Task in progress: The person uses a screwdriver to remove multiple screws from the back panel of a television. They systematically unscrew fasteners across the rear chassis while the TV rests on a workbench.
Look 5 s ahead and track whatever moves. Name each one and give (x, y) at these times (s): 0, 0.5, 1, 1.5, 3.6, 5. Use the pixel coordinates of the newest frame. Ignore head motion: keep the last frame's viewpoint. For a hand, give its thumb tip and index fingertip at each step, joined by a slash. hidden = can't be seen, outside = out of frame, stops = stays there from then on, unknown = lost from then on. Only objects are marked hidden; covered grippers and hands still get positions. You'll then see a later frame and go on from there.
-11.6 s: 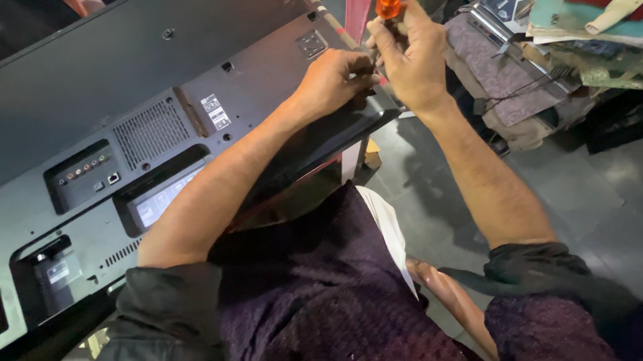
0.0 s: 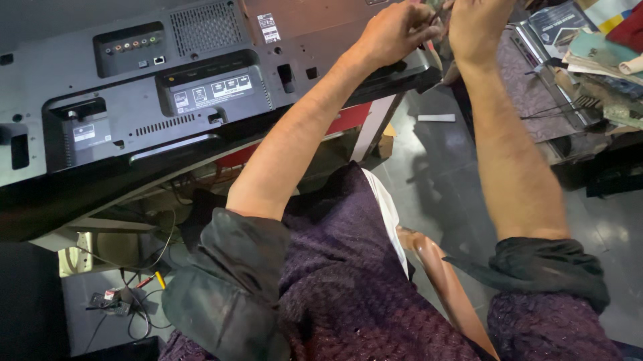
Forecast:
orange-handled screwdriver: (443, 10) (397, 11) (337, 12) (312, 10) hidden hidden
left hand: (435, 33)/(424, 31) (409, 20)/(412, 19) outside outside (297, 103)/(267, 83) (139, 138)/(91, 130)

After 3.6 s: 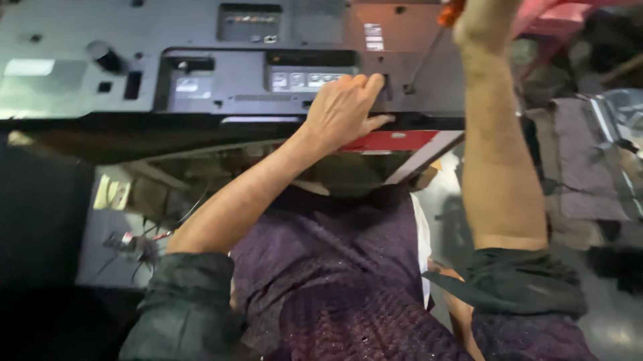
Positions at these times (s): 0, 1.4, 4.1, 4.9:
left hand: (392, 118)/(372, 92) (243, 110)/(206, 90) (436, 52)/(423, 46) (434, 50)/(424, 47)

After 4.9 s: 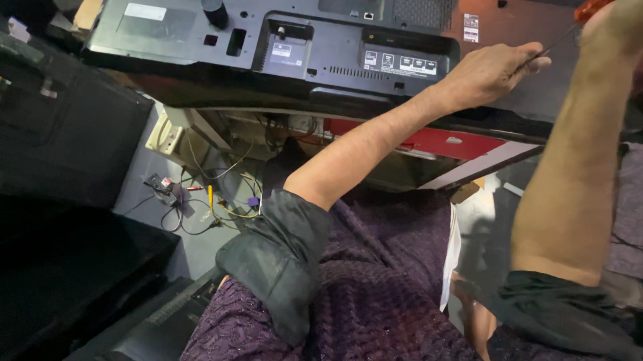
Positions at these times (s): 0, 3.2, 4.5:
orange-handled screwdriver: (567, 35) (557, 44) (544, 46)
left hand: (552, 60)/(539, 55) (540, 70)/(507, 69) (525, 76)/(512, 71)

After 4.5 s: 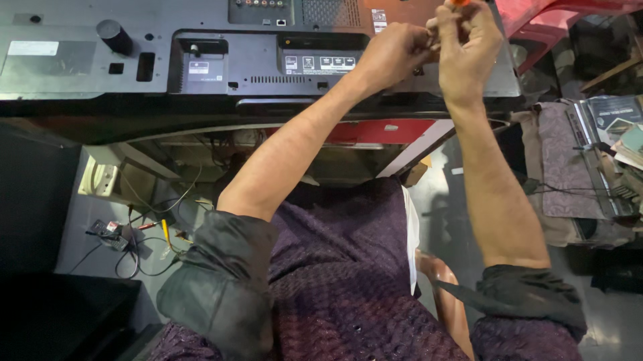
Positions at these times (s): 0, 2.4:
left hand: (437, 55)/(426, 52) outside

